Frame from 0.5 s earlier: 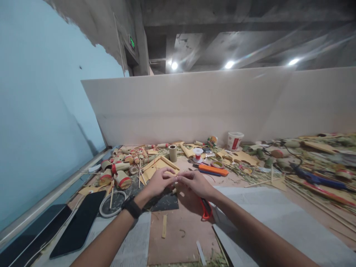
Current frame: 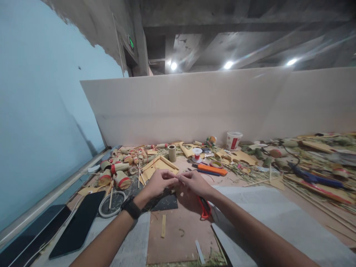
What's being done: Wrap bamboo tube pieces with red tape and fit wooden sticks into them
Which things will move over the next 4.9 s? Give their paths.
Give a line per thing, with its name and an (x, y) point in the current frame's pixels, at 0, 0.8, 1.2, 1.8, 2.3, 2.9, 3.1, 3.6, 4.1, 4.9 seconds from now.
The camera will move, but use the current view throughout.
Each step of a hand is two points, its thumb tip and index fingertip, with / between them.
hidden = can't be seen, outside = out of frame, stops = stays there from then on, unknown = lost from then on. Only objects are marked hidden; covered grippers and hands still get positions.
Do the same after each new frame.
left hand: (182, 181)/(178, 181) (178, 182)/(175, 185) (174, 175)/(172, 179) (177, 175)/(173, 177) (177, 174)/(175, 179) (179, 175)/(175, 179) (180, 174)/(175, 178) (179, 175)/(175, 177) (180, 176)/(176, 179) (179, 180)/(175, 182)
right hand: (176, 175)/(179, 186) (175, 170)/(177, 177) (173, 180)/(173, 186) (177, 177)/(177, 182) (177, 177)/(173, 176) (174, 175)/(175, 181) (175, 175)/(175, 181) (174, 175)/(175, 180) (175, 175)/(177, 181) (175, 173)/(178, 181)

